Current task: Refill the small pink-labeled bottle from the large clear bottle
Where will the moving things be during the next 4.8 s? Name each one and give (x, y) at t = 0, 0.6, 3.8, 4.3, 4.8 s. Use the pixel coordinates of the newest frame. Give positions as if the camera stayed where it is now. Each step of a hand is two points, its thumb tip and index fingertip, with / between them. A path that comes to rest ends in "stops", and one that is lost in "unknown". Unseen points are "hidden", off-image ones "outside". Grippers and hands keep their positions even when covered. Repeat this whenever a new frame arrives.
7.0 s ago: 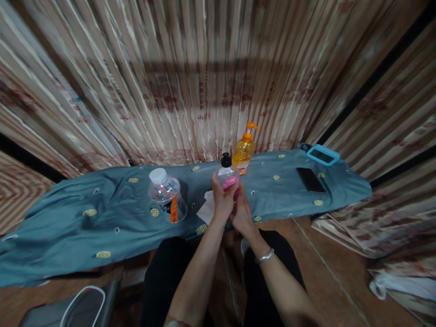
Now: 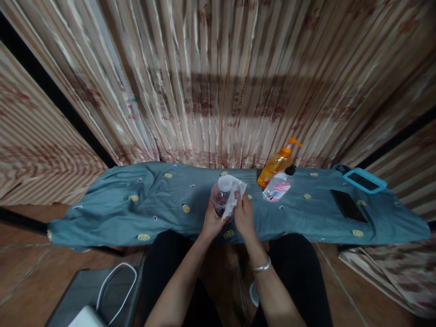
large clear bottle with white cap and orange label: (223, 198) (221, 200) (215, 192) (220, 191) (214, 195)
white wipe: (235, 193) (234, 189) (227, 189) (227, 197) (228, 204)
left hand: (233, 213)/(220, 192) (230, 213)/(216, 192) (225, 208)/(209, 185) (229, 208)/(214, 189) (226, 205)/(212, 191)
right hand: (226, 196)/(232, 184) (228, 189)/(231, 183) (223, 180)/(222, 177) unknown

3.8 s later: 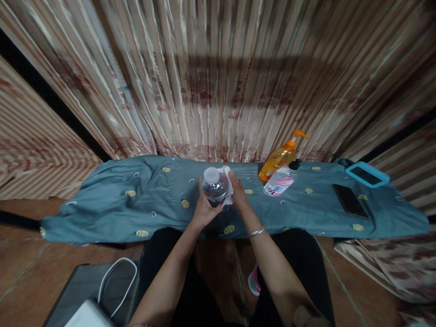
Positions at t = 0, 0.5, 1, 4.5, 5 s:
large clear bottle with white cap and orange label: (215, 187) (220, 186) (215, 190) (197, 185) (184, 177)
white wipe: (228, 184) (228, 192) (229, 199) hidden (256, 186)
left hand: (225, 203)/(209, 180) (230, 204)/(215, 184) (227, 201)/(213, 186) (206, 187)/(197, 183) (199, 186)/(175, 173)

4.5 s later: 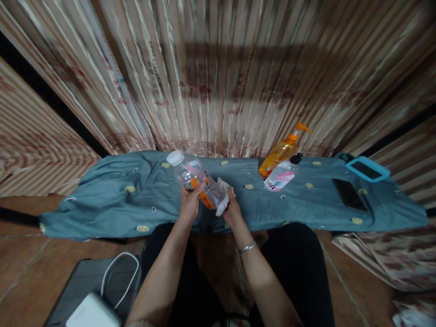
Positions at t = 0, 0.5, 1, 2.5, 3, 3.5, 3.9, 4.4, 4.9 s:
large clear bottle with white cap and orange label: (196, 181) (183, 173) stops
white wipe: hidden (255, 181) (205, 193) (224, 175) (250, 198) (222, 208) (260, 190) (230, 205) (234, 197)
left hand: (205, 183)/(196, 178) (198, 181)/(173, 169) (195, 181)/(174, 171) (212, 200)/(178, 175) (208, 199)/(188, 177) (223, 204)/(228, 204) (219, 204)/(224, 205) (220, 203)/(224, 204) (212, 195)/(209, 184)

